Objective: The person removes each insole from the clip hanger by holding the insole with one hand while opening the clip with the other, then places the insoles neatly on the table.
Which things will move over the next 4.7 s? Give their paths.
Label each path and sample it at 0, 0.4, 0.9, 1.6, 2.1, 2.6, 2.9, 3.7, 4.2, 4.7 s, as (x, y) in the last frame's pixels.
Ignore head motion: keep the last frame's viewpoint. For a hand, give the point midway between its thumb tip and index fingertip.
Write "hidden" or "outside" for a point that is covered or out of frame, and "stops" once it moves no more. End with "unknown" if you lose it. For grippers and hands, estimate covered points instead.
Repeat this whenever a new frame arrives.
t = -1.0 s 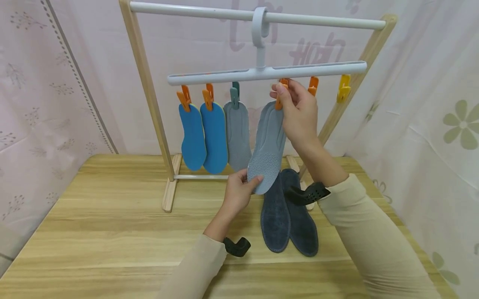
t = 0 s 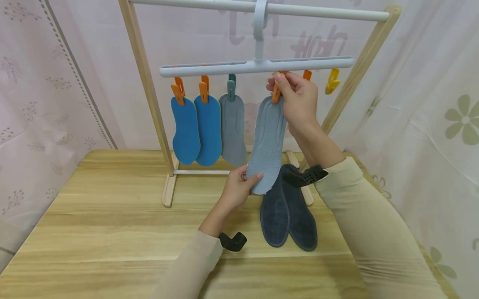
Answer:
light gray insole: (267, 146) (265, 152) (260, 172) (252, 187) (253, 193) (254, 194) (254, 195) (255, 197) (252, 202) (252, 202)
left hand: (270, 172) (268, 178) (263, 192) (256, 204) (256, 209) (258, 211) (257, 210) (252, 210) (240, 178) (235, 158)

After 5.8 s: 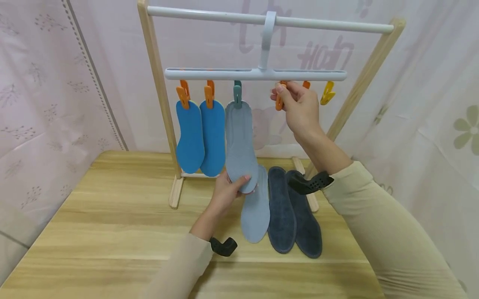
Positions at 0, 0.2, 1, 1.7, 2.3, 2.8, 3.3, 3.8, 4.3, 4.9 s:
light gray insole: (240, 147) (241, 149) (237, 150) (239, 150) (239, 150) (239, 150) (237, 151) (236, 151) (236, 166) (236, 178)
left hand: (255, 171) (258, 176) (253, 176) (254, 178) (254, 178) (254, 178) (252, 179) (250, 181) (248, 193) (247, 202)
right hand: (283, 84) (282, 85) (287, 92) (257, 120) (249, 96) (246, 86) (248, 85) (247, 84) (246, 85) (243, 87)

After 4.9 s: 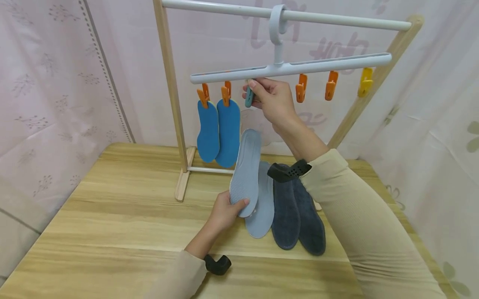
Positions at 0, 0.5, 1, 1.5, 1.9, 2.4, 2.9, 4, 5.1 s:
light gray insole: (246, 173) (242, 182) (240, 189) (240, 194) (239, 195) (238, 204) stops
blue insole: (228, 133) (228, 133) (228, 133) (228, 133) (228, 133) (228, 133) (228, 133) (232, 142) (233, 153)
left hand: (255, 196) (247, 201) (245, 203) (243, 207) (240, 207) (243, 188) (247, 163) (233, 154) (236, 168)

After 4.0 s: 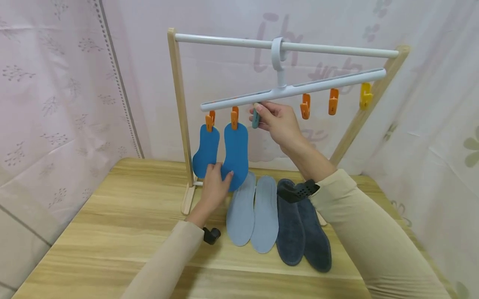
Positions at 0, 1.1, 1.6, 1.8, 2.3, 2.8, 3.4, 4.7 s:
blue insole: (236, 157) (236, 168) (233, 170) (233, 172) (237, 174) (240, 177) (236, 174) (220, 194)
white hanger with colored clips: (282, 91) (281, 90) (278, 90) (278, 90) (278, 90) (287, 89) (282, 89) (269, 89)
left hand: (237, 167) (240, 182) (237, 184) (237, 185) (241, 186) (245, 189) (240, 188) (223, 203)
right hand: (263, 105) (261, 106) (272, 106) (271, 118) (250, 120) (245, 114) (241, 111) (227, 107)

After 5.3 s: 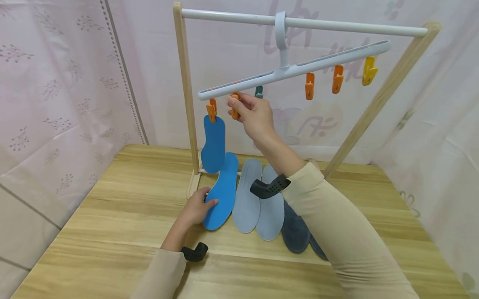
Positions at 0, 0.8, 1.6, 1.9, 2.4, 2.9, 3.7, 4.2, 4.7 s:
blue insole: (214, 145) (214, 145) (214, 145) (214, 145) (218, 150) (215, 156) (216, 159) (209, 159) (209, 157)
left hand: (225, 196) (229, 195) (228, 188) (218, 174) (211, 160) (219, 167) (228, 179) (222, 177) (224, 177)
right hand: (238, 96) (239, 97) (239, 98) (238, 99) (239, 100) (239, 98) (235, 98) (240, 118) (227, 122)

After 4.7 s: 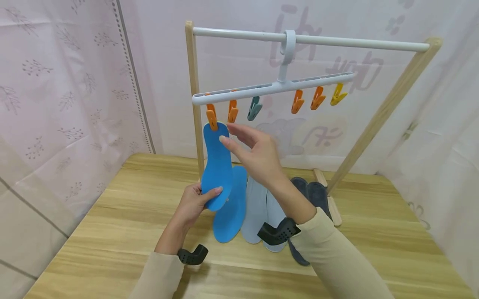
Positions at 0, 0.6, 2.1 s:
white hanger with colored clips: (281, 86) (290, 86) (291, 85)
right hand: (234, 133) (223, 115) (220, 109)

